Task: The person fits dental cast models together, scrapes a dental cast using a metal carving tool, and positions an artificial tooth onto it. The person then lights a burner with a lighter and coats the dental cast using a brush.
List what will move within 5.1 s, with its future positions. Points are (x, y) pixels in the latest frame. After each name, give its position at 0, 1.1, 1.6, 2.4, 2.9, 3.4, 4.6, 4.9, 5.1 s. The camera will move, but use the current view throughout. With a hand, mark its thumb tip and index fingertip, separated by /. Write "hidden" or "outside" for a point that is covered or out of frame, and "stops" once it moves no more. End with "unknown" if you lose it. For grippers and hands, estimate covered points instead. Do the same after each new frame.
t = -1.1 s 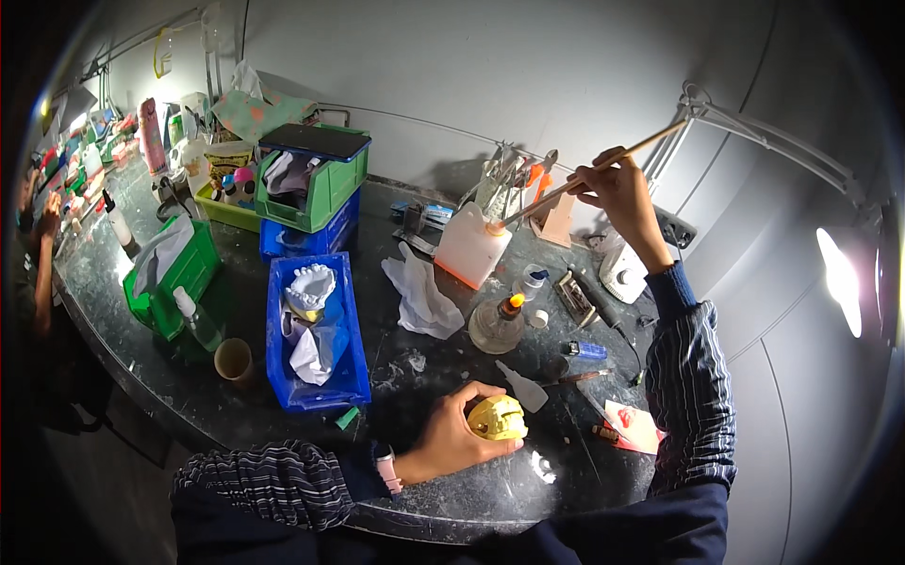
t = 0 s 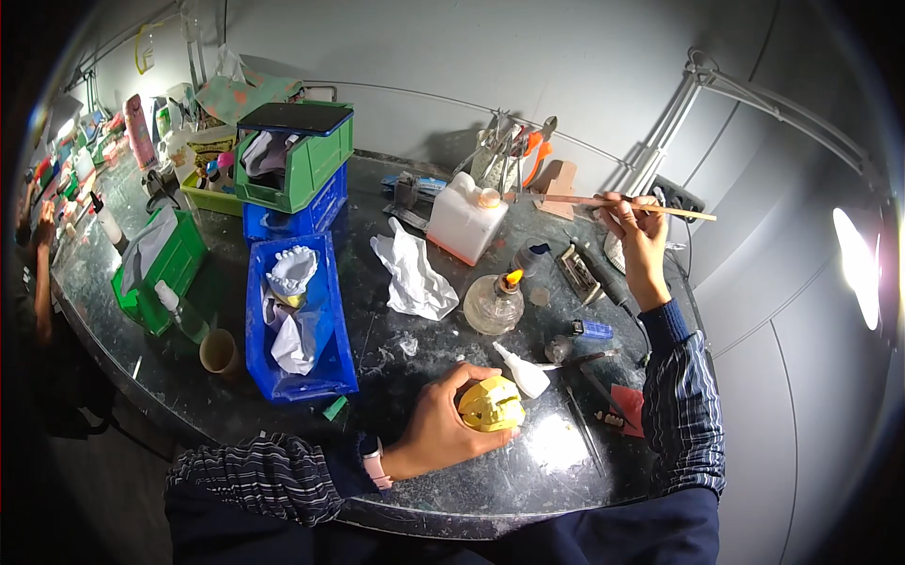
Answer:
long wooden-handled brush: (622, 206) (585, 221) (591, 217) (690, 271) (591, 424) (521, 459) (524, 462) (541, 458) (533, 451)
yellow upper dental cast: (488, 403) (490, 403) (490, 409) (487, 415) (456, 402) (452, 402) stops
left hand: (515, 426)/(497, 373) (506, 424)/(497, 379) (501, 426)/(494, 385) (517, 458)/(498, 389) (390, 330)/(485, 384) (369, 339)/(472, 383) (357, 339)/(473, 385) (351, 345)/(475, 385) (353, 349)/(474, 386)
right hand: (623, 199)/(631, 195) (613, 223)/(617, 217) (618, 213)/(608, 219) (729, 277)/(718, 258) (650, 439)/(677, 386) (529, 487)/(546, 485) (542, 497)/(567, 488) (562, 474)/(585, 455) (557, 486)/(582, 469)

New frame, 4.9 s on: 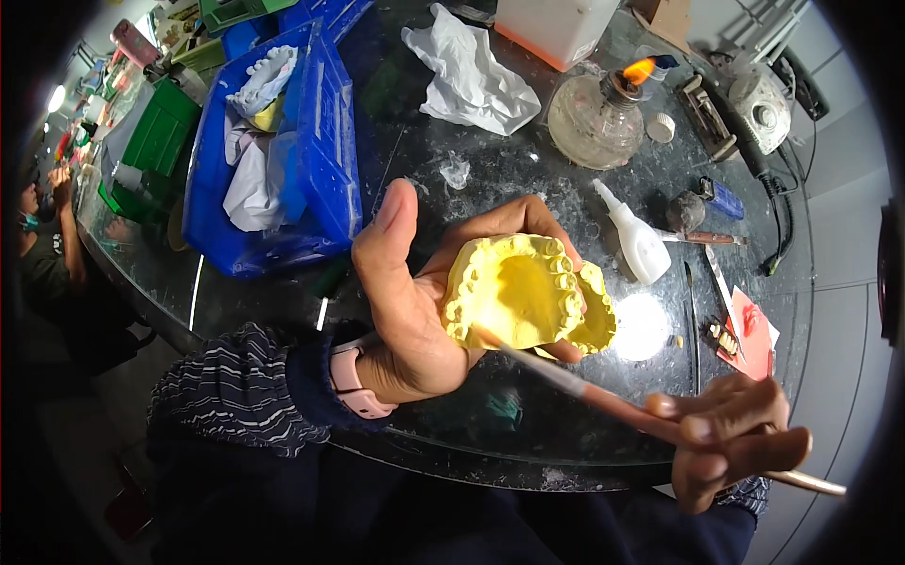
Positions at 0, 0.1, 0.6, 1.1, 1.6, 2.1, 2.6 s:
long wooden-handled brush: (653, 424) (642, 402) (650, 446) (675, 403) (635, 417) (653, 430) (617, 423)
yellow upper dental cast: (512, 292) (510, 299) (513, 296) (523, 306) (511, 314) (523, 309) (528, 312)
left hand: (321, 172)/(567, 254) (318, 178)/(563, 256) (348, 176)/(564, 256) (344, 156)/(577, 276) (368, 171)/(583, 283) (376, 162)/(585, 277) (397, 160)/(584, 286)
right hand: (674, 457)/(726, 450) (657, 475)/(711, 472) (655, 506)/(736, 480) (686, 496)/(723, 486) (660, 488)/(712, 484) (667, 499)/(730, 485) (660, 508)/(682, 512)

